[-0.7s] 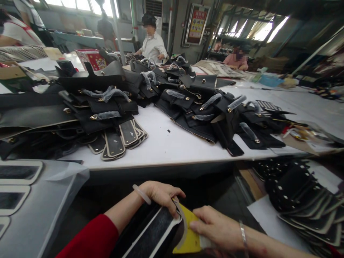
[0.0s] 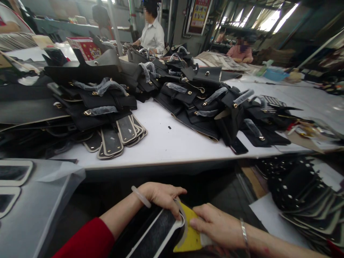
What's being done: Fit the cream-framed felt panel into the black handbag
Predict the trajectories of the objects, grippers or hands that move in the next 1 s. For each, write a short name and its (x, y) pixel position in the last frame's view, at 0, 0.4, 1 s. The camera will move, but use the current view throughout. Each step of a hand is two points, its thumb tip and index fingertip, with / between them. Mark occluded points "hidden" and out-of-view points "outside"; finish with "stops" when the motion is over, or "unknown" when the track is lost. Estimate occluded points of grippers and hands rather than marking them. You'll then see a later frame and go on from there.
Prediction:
yellow scraper tool: (192, 231) (185, 229) (172, 223)
left hand: (180, 229)/(186, 191) (178, 225)/(186, 191) (169, 222)/(186, 187)
right hand: (192, 223)/(197, 229) (187, 224)/(190, 233) (174, 220)/(183, 234)

